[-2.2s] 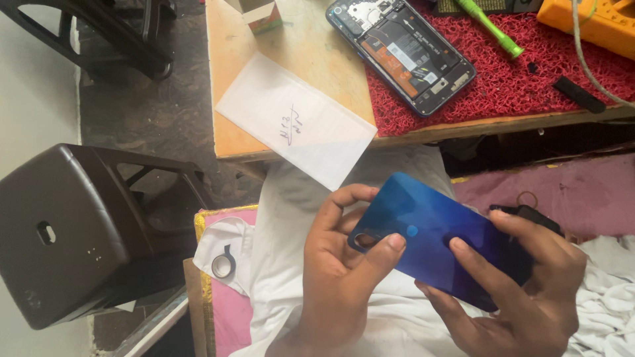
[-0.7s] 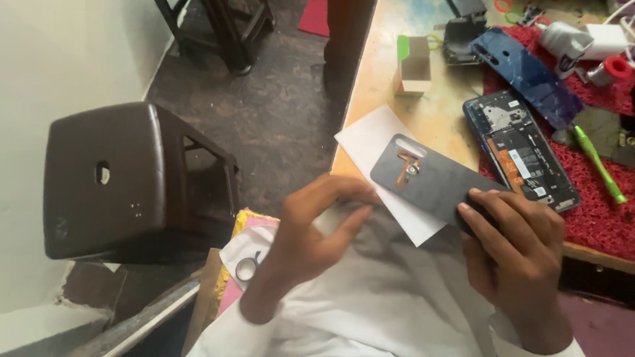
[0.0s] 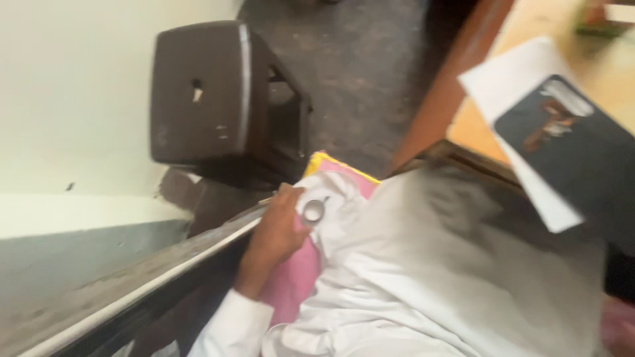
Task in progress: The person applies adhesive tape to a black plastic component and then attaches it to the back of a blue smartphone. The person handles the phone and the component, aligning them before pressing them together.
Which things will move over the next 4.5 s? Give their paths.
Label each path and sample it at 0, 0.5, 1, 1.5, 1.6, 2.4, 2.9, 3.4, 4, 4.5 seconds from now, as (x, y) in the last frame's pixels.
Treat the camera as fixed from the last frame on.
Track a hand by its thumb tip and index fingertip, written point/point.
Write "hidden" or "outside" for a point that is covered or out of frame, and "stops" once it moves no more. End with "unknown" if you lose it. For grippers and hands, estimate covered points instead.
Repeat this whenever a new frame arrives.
roll of black tape: (314, 210) (316, 214) (383, 241) (383, 178) (394, 172) (421, 128) (415, 124) (416, 124) (418, 122) (411, 123)
small flat cutting blade: hidden hidden hidden hidden hidden (495, 158) (460, 126) (451, 126) (447, 129) (445, 128)
left hand: (311, 227)/(303, 188) (320, 226)/(320, 196) (338, 248)/(365, 215) (374, 188)/(384, 158) (376, 182)/(391, 149) (424, 151)/(437, 133) (436, 152)/(440, 132) (435, 148)/(439, 129) (438, 150)/(435, 128) (443, 131)/(435, 128)

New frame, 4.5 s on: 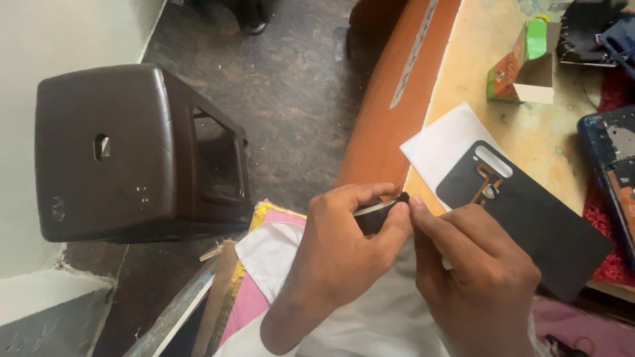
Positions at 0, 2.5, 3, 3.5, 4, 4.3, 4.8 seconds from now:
roll of black tape: (377, 215) (336, 290) (363, 321) (364, 319) (359, 322) (332, 291) (278, 280)
small piece of black tape: hidden hidden hidden hidden (397, 319) (442, 319) (466, 292)
left hand: (406, 205)/(394, 192) (364, 290)/(358, 219) (384, 320)/(387, 250) (384, 318)/(392, 256) (379, 328)/(395, 273) (345, 292)/(356, 255) (287, 279)/(283, 256)
right hand: (416, 219)/(414, 203) (489, 345)/(490, 318) (402, 321)/(393, 306) (399, 319)/(393, 315) (414, 331)/(414, 330) (453, 336)/(456, 335) (498, 225)/(498, 228)

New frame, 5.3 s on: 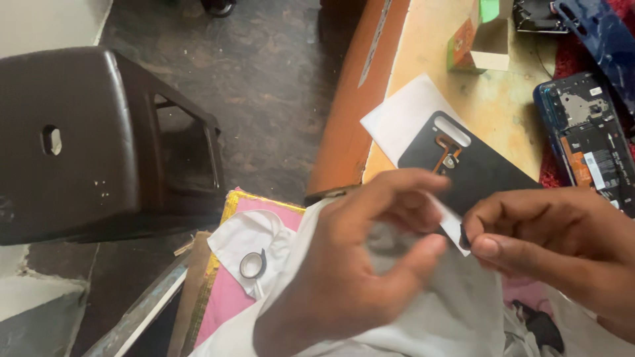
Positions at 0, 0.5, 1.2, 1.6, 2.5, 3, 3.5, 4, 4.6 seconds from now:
small piece of black tape: (464, 236) (452, 235) (446, 174) (454, 172) (448, 175) (443, 174) (444, 175) (443, 173) (447, 170)
left hand: (422, 253)/(423, 195) (450, 248)/(458, 185) (438, 174)/(428, 130) (441, 156)/(429, 122) (437, 158)/(427, 125) (420, 171)/(426, 134) (423, 183)/(442, 153) (422, 183)/(440, 148) (428, 180)/(443, 152)
right hand: (485, 251)/(479, 247) (461, 258)/(462, 259) (480, 206)/(497, 168) (475, 175)/(477, 166) (463, 181)/(471, 174) (456, 172)/(461, 163) (460, 177)/(461, 165) stops

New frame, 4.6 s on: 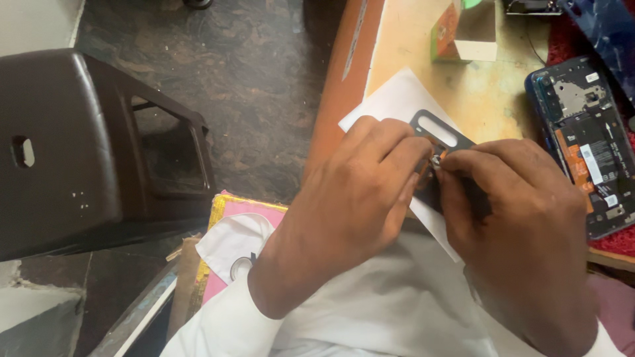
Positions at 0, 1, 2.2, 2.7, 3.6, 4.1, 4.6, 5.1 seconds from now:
blue phone back cover with black inner side: (458, 180) (461, 191) (464, 189) (452, 197) (457, 201) (457, 199) (468, 203) (461, 204)
left hand: (416, 178)/(431, 147) (403, 185)/(428, 169) (401, 197)/(423, 170) (404, 205)/(429, 164) (390, 192)/(431, 144) (398, 203)/(431, 158) (404, 201)/(437, 156) (403, 191)/(433, 159)
right hand: (448, 173)/(452, 159) (445, 179)/(447, 167) (453, 183)/(452, 167) (469, 203)/(443, 168) (487, 195)/(447, 151) (483, 208)/(446, 161) (485, 216)/(453, 171) (466, 219)/(448, 171)

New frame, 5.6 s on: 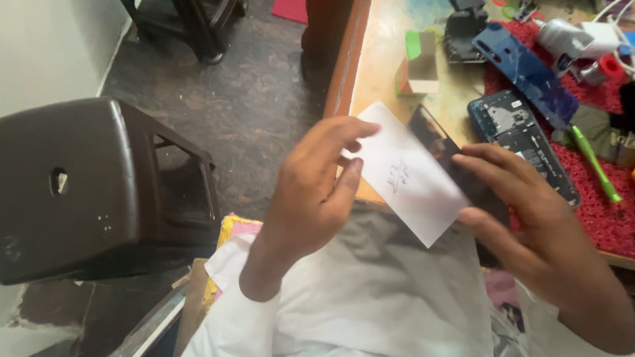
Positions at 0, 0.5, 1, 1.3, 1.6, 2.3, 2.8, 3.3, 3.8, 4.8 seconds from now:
blue phone back cover with black inner side: (458, 169) (475, 250) (474, 261) (476, 260) (475, 262) (475, 271) (454, 268) (473, 252) (477, 249) (486, 267)
left hand: (356, 165)/(373, 130) (449, 219)/(448, 162) (454, 223)/(442, 171) (457, 223)/(446, 177) (457, 224)/(445, 180) (482, 242)/(449, 178) (453, 205)/(438, 175) (463, 205)/(440, 167) (476, 212)/(453, 170) (510, 289)/(552, 243)
right hand: (469, 222)/(464, 162) (541, 266)/(448, 230) (536, 272)/(448, 242) (538, 275)/(451, 241) (536, 281)/(457, 240) (537, 294)/(446, 249) (491, 283)/(483, 231) (419, 296)/(483, 234) (428, 299)/(478, 233) (553, 300)/(474, 253)

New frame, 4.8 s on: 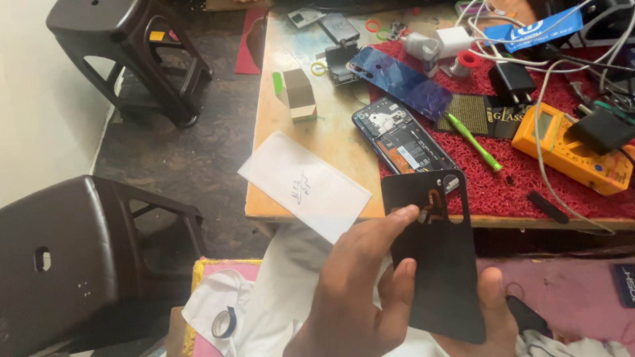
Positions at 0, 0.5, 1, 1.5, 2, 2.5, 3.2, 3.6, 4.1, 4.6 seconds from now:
blue phone back cover with black inner side: (437, 255) (429, 248) (428, 258) (460, 195) (417, 149) (410, 157) (416, 168) (400, 157) (385, 158) (387, 161)
opened smartphone with exposed battery: (403, 142) (403, 142) (403, 142) (403, 142) (397, 160) (398, 165) (413, 171) (404, 163) (390, 160) (393, 161)
left hand: (405, 266)/(405, 216) (386, 259)/(407, 199) (396, 225)/(361, 157) (382, 175)/(362, 105) (380, 162)/(393, 67) (376, 137)/(374, 82) (408, 167)/(378, 117) (412, 168)/(376, 111) (399, 183)/(380, 118) (391, 192)/(384, 123)
right hand: (499, 273)/(427, 243) (480, 264)/(425, 229) (498, 266)/(397, 232) (492, 230)/(453, 183) (408, 183)/(434, 115) (400, 190)/(430, 127) (408, 217)/(451, 157) (387, 228)/(422, 168) (441, 193)/(450, 159) (430, 177)/(447, 122)

